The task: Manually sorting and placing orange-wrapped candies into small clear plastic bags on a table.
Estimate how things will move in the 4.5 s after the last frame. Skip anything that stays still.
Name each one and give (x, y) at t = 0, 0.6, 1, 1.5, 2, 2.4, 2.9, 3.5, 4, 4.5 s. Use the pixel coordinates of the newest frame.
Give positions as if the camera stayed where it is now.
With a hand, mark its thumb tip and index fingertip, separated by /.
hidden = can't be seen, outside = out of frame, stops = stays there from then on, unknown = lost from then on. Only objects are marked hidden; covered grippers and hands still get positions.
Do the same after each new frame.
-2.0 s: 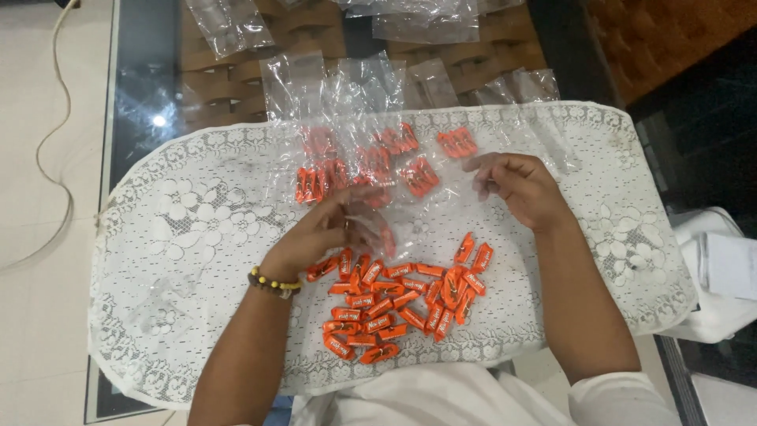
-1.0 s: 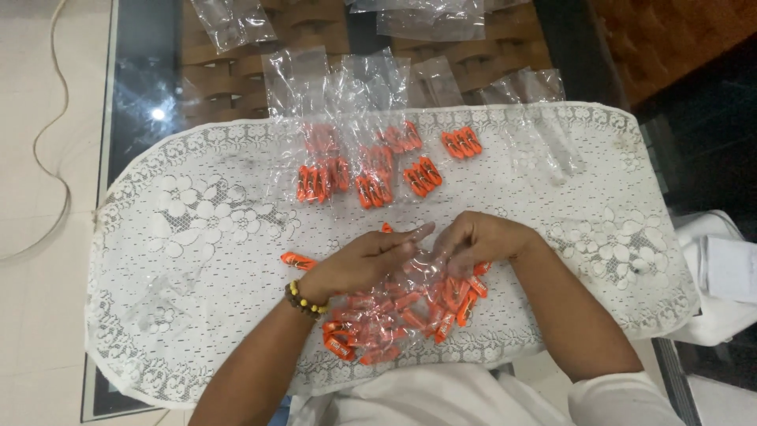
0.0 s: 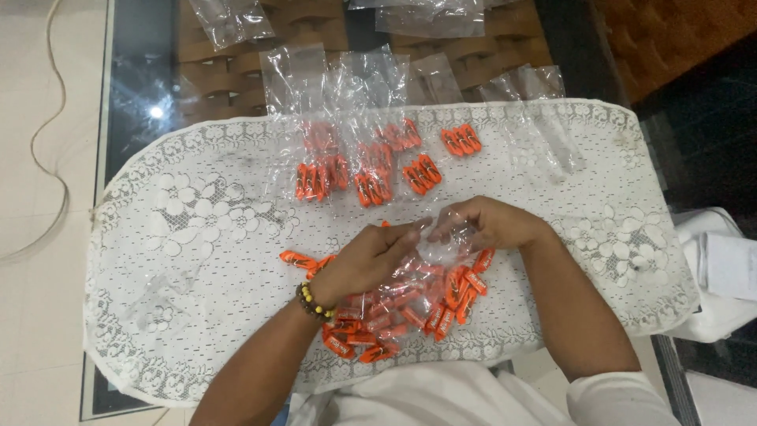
clear plastic bag: (414, 270) (383, 224) (408, 253) (408, 250) (404, 249) (399, 249) (394, 254) (383, 263) (385, 228) (397, 195)
orange clip-shaped candy: hidden (465, 247) (476, 164) (456, 193) (445, 204) (448, 200) (445, 219) (444, 223) (447, 208) (452, 142)
left hand: (414, 235)/(430, 226) (365, 191)/(386, 193) (392, 212)/(407, 215) (392, 210)/(404, 203) (391, 211)/(406, 203) (388, 207)/(404, 196) (381, 204)/(398, 195) (345, 193)/(408, 192) (360, 218)/(413, 199) (380, 239)/(414, 203)
right hand: (447, 254)/(432, 239) (468, 245)/(465, 237) (482, 169)/(484, 150) (460, 190)/(452, 174) (452, 201)/(438, 192) (454, 208)/(442, 185) (453, 204)/(435, 205) (451, 221)/(437, 212) (458, 191)/(450, 189) (452, 156)/(453, 156)

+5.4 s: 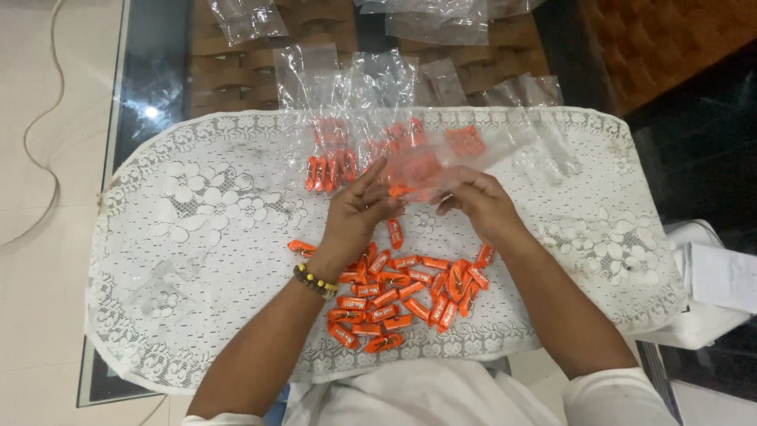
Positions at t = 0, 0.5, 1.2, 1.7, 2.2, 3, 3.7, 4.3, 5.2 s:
clear plastic bag: (450, 163) (454, 167) (456, 167) (469, 165) (461, 165) (462, 141) (454, 141) (471, 162) (458, 139)
orange clip-shaped candy: (402, 189) (409, 203) (414, 207) (416, 209) (415, 212) (424, 207) (420, 200) (411, 206) (416, 198)
left hand: (394, 203)/(388, 159) (395, 199)/(396, 186) (408, 206)/(398, 190) (413, 211)/(396, 178) (405, 203)/(397, 184) (422, 219)/(403, 171) (409, 208)/(374, 163) (414, 218)/(361, 154) (413, 213)/(358, 156)
right hand: (450, 187)/(432, 182) (419, 210)/(416, 198) (423, 208)/(414, 200) (427, 197)/(422, 193) (450, 180)/(451, 186) (431, 204)/(435, 181) (436, 195)/(438, 161) (427, 197)/(432, 174) (423, 203)/(421, 183)

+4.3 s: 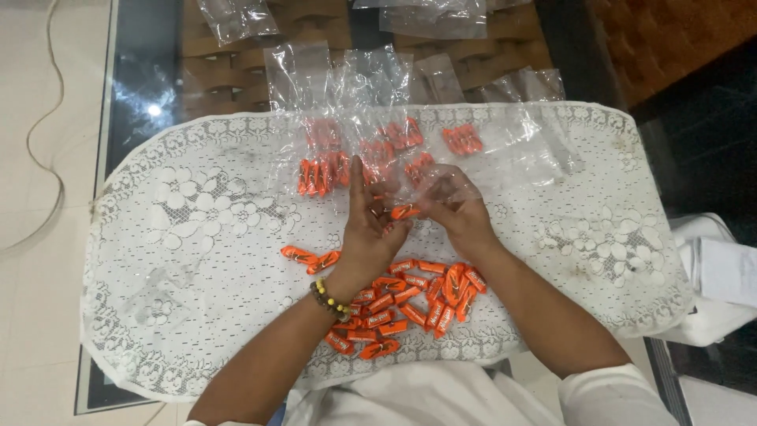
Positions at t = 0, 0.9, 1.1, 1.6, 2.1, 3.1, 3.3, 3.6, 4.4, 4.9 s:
clear plastic bag: (467, 166) (453, 141) (454, 143) (470, 174) (472, 178) (443, 147) (448, 142) (440, 140) (434, 139) (432, 129)
orange clip-shaped candy: (406, 212) (411, 203) (409, 203) (412, 209) (415, 207) (414, 204) (413, 201) (424, 208) (422, 204) (421, 198)
left hand: (409, 224)/(352, 160) (408, 219)/(350, 161) (408, 218)/(355, 166) (416, 223)/(354, 161) (406, 213)/(342, 161) (403, 206)/(395, 197) (400, 206)/(386, 187) (415, 217)/(405, 190) (415, 222)/(392, 173) (401, 204)/(401, 192)
right hand: (423, 202)/(428, 177) (418, 208)/(417, 187) (414, 215)/(414, 188) (419, 206)/(419, 200) (426, 197)/(423, 187) (446, 189)/(449, 159) (452, 176)/(454, 163) (468, 169)/(453, 171) (422, 203)/(423, 198) (418, 202)/(419, 194)

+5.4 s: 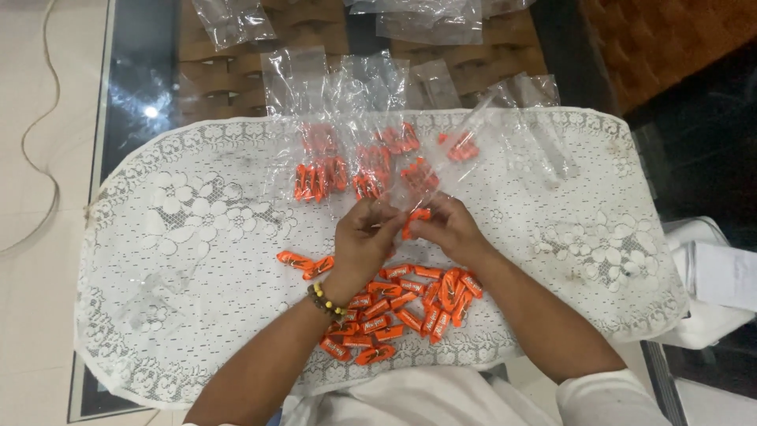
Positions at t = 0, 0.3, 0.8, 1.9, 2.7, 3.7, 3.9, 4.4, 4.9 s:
clear plastic bag: (440, 156) (428, 150) (406, 158) (409, 173) (409, 176) (418, 172) (417, 172) (423, 188) (421, 196)
orange clip-shaped candy: (415, 221) (411, 211) (372, 200) (357, 214) (356, 217) (375, 215) (376, 213) (376, 216) (367, 224)
orange clip-shaped candy: (388, 248) (388, 248) (403, 225) (485, 162) (490, 179) (501, 192) (508, 182) (514, 204) (526, 229)
left hand: (402, 218)/(395, 218) (398, 216)/(380, 182) (346, 183)/(351, 184) (331, 182)/(343, 176) (328, 182)/(340, 192) (361, 190)/(365, 184) (355, 188)/(363, 183) (355, 189)/(362, 188) (344, 185)/(366, 182)
right hand: (408, 228)/(406, 212) (417, 216)/(416, 204) (406, 239)/(394, 221) (505, 155)/(497, 151) (509, 156)/(498, 168) (477, 174)/(474, 168) (477, 169)/(486, 164) (484, 188)/(496, 200) (503, 231)/(475, 209)

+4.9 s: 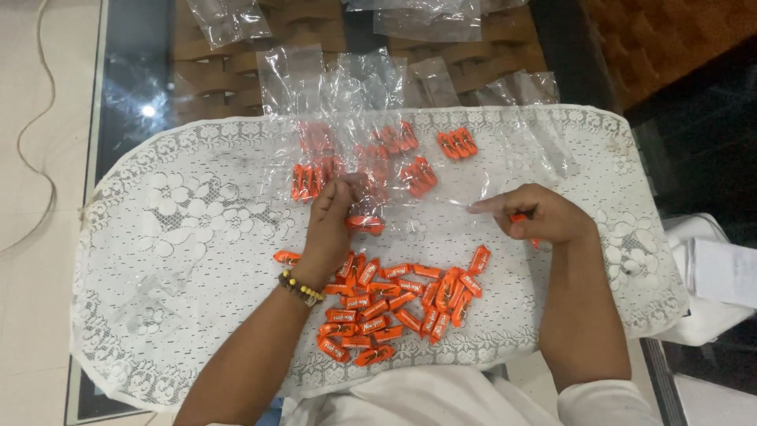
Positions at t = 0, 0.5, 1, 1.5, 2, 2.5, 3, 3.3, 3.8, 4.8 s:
clear plastic bag: (420, 195) (418, 186) (411, 170) (411, 166) (410, 166) (411, 167) (416, 181) (420, 192) (422, 190) (436, 181)
orange clip-shaped candy: (365, 224) (367, 216) (359, 212) (355, 212) (357, 212) (356, 212) (362, 219) (365, 220) (374, 225) (386, 227)
orange clip-shaped candy: (526, 228) (509, 226) (522, 153) (507, 149) (491, 156) (494, 151) (462, 183) (458, 201) (444, 189) (399, 206)
left hand: (342, 185)/(363, 181) (348, 191)/(357, 164) (329, 176)/(350, 167) (321, 174)/(347, 175) (323, 175)/(342, 161) (324, 177)/(343, 162) (335, 179)/(356, 174) (338, 181)/(357, 177) (374, 203)/(385, 198) (380, 215)/(399, 200)
right hand: (503, 230)/(474, 208) (492, 208)/(464, 200) (546, 137)/(514, 134) (515, 158)/(516, 149) (494, 165)/(506, 148) (498, 159)/(512, 143) (468, 188)/(474, 168) (464, 206)/(461, 186) (459, 200)/(459, 173) (492, 126)/(471, 102)

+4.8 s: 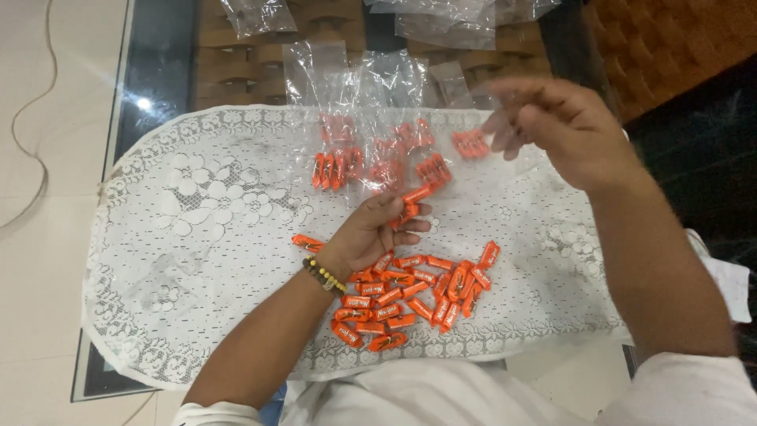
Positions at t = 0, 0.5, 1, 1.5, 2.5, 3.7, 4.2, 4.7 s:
clear plastic bag: (455, 172) (456, 161) (460, 148) (456, 161) (459, 137) (474, 174) (444, 146) (445, 145)
orange clip-shaped candy: (405, 214) (415, 208) (418, 202) (419, 207) (426, 213) (432, 227) (414, 204) (416, 205)
orange clip-shaped candy: (418, 194) (421, 192) (425, 186) (426, 190) (422, 197) (425, 219) (405, 201) (407, 202)
left hand: (400, 202)/(417, 189) (413, 206)/(420, 190) (423, 212)/(423, 190) (432, 222)/(424, 191) (429, 209)/(424, 181) (430, 218)/(427, 198) (398, 197)/(399, 189) (399, 194)/(405, 186)
right hand: (521, 115)/(501, 92) (421, 191)/(424, 185) (427, 186)/(433, 176) (425, 197)/(438, 184) (429, 200)/(434, 180) (428, 203)/(431, 204) (544, 161)/(528, 151) (491, 251)/(484, 238)

